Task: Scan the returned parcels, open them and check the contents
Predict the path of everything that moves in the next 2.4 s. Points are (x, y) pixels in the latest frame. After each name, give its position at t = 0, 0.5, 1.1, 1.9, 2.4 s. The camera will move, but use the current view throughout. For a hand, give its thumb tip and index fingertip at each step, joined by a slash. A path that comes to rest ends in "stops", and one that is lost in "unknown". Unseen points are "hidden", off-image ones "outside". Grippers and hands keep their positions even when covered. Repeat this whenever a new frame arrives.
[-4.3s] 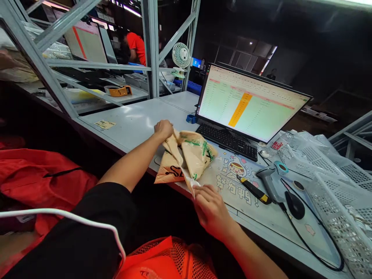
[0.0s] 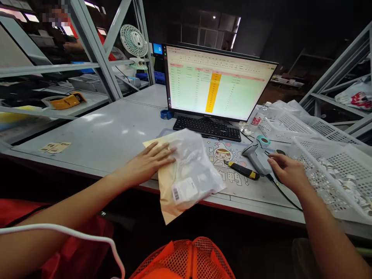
white and yellow Sbeauty product bag: (185, 172) (185, 170) (190, 167) (192, 168) (182, 164)
grey barcode scanner: (256, 157) (252, 154) (244, 159) (245, 150) (247, 144)
left hand: (155, 163)/(174, 160) (203, 184)/(203, 168) (173, 162)/(178, 160) (181, 186)/(186, 165) (164, 171)/(169, 164)
right hand: (268, 160)/(267, 157) (250, 162)/(256, 156) (249, 171)/(251, 173) (245, 155)/(248, 156) (240, 144)/(245, 139)

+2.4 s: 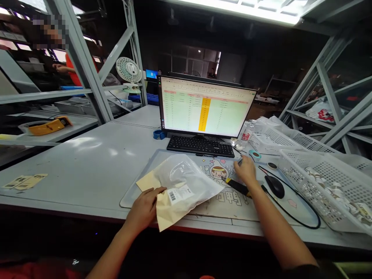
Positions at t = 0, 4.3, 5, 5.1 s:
grey barcode scanner: (241, 160) hidden (248, 187) (248, 187)
pink plastic parcel: hidden outside (62, 278) (85, 260)
right hand: (234, 161)/(239, 155) outside outside outside

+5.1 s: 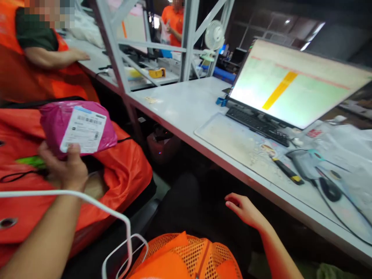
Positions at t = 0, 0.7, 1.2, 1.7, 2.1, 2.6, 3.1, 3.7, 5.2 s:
grey barcode scanner: (304, 163) (299, 155) (298, 153) (302, 151) (308, 158) stops
pink plastic parcel: (169, 150) (248, 136) (249, 136) (237, 132) (234, 131) (233, 131) (236, 129) (237, 136) (242, 143)
black and yellow utility knife: (287, 170) (287, 170) (287, 170) (287, 170) (287, 170) (287, 170) (278, 154) (280, 144) (306, 149)
right hand: (227, 203)/(225, 203) (298, 167)/(302, 164) (302, 168)/(295, 164) (296, 157)/(302, 156) (277, 139)/(282, 137) (264, 135)/(271, 131) (265, 139)/(268, 136) (281, 149)/(273, 144) (260, 137)/(257, 132)

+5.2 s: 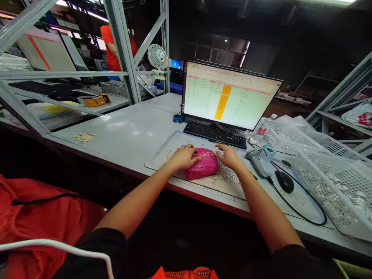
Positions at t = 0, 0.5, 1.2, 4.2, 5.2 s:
pink plastic parcel: (202, 164) (201, 167) (199, 172) hidden hidden
beige adhesive bra: hidden hidden hidden (215, 154) (210, 145)
left hand: (200, 157)/(197, 152) (200, 154)/(198, 154) (197, 162)/(197, 169) (212, 153)/(210, 136) (206, 138)/(208, 139)
right hand: (217, 152)/(214, 146) (199, 150)/(198, 150) (198, 147)/(199, 153) (314, 212)/(310, 202) (221, 143)/(216, 140)

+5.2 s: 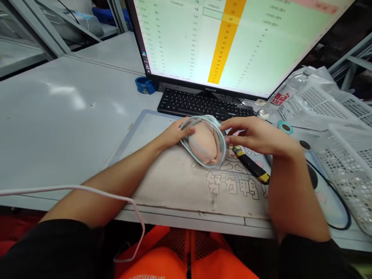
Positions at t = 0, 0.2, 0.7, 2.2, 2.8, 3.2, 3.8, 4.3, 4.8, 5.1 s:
clear pouch with light blue trim: (203, 142) (198, 143) (199, 116) (185, 176) (188, 166) (197, 177) (207, 178) (156, 135) (139, 141) (139, 141)
beige adhesive bra: (203, 143) (198, 141) (204, 118) (192, 160) (193, 159) (196, 172) (203, 169) (218, 143) (225, 148) (215, 145)
left hand: (196, 131)/(199, 125) (192, 123)/(195, 121) (187, 113)/(203, 119) (190, 139)/(195, 128) (191, 135)/(187, 129) (190, 204)/(207, 149) (199, 191)/(211, 145) (166, 147)/(160, 114) (200, 153)/(199, 127) (186, 135)/(185, 125)
right hand: (225, 141)/(214, 134) (220, 142)/(215, 138) (230, 114)/(231, 115) (216, 137)/(218, 138) (210, 164)/(212, 158) (206, 174)/(206, 160) (211, 167)/(214, 166) (247, 151)/(245, 147) (244, 152)/(234, 146) (241, 150)/(235, 149)

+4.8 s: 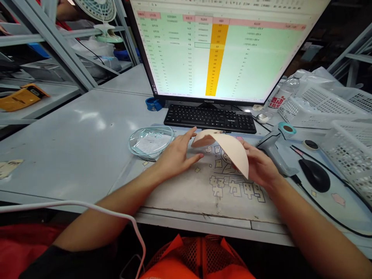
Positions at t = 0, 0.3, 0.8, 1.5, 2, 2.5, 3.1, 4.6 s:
clear pouch with light blue trim: (151, 143) (151, 143) (151, 143) (151, 143) (151, 143) (151, 143) (151, 143) (180, 150)
beige adhesive bra: (224, 149) (214, 147) (209, 162) (207, 159) (203, 150) (217, 150) (215, 147) (221, 152)
left hand: (201, 155)/(199, 132) (187, 139)/(186, 131) (198, 152)/(196, 141) (186, 128)/(178, 126) (180, 130)/(174, 123) (214, 170)/(218, 151) (209, 148)/(203, 139) (179, 169)/(181, 133)
right hand: (240, 150)/(233, 146) (239, 150)/(234, 150) (207, 176)/(220, 144) (223, 176)/(221, 177) (221, 165)/(221, 159) (222, 158)/(220, 144) (225, 153)/(231, 137) (227, 152)/(232, 138)

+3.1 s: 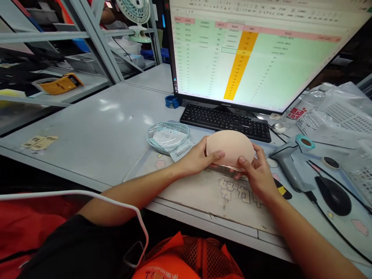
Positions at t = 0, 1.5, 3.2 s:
clear pouch with light blue trim: (169, 137) (194, 146) (221, 160)
beige adhesive bra: (230, 149) (233, 156) (215, 158)
left hand: (225, 149)/(218, 140) (191, 166)/(196, 132) (215, 143)/(208, 142)
right hand: (240, 157)/(246, 142) (240, 156)/(246, 144) (216, 180)/(219, 157)

